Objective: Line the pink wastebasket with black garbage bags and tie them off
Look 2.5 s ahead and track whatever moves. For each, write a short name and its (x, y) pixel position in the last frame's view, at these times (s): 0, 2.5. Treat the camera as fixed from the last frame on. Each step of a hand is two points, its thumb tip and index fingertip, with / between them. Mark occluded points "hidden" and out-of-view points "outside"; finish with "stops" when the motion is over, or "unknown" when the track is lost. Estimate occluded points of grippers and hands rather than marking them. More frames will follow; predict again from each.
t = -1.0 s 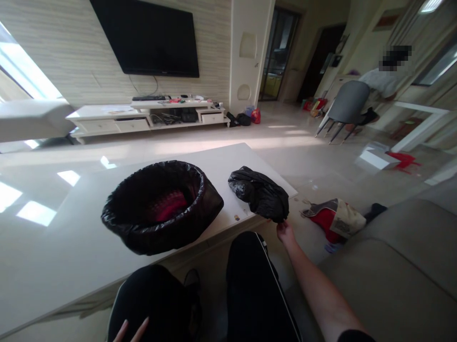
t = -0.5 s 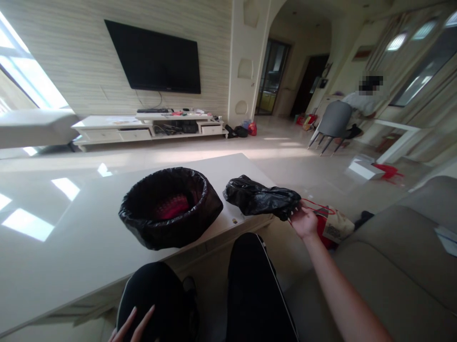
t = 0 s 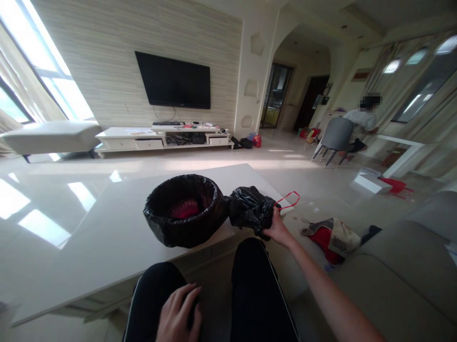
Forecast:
left hand: (195, 306)/(201, 290) (243, 247)/(240, 247)

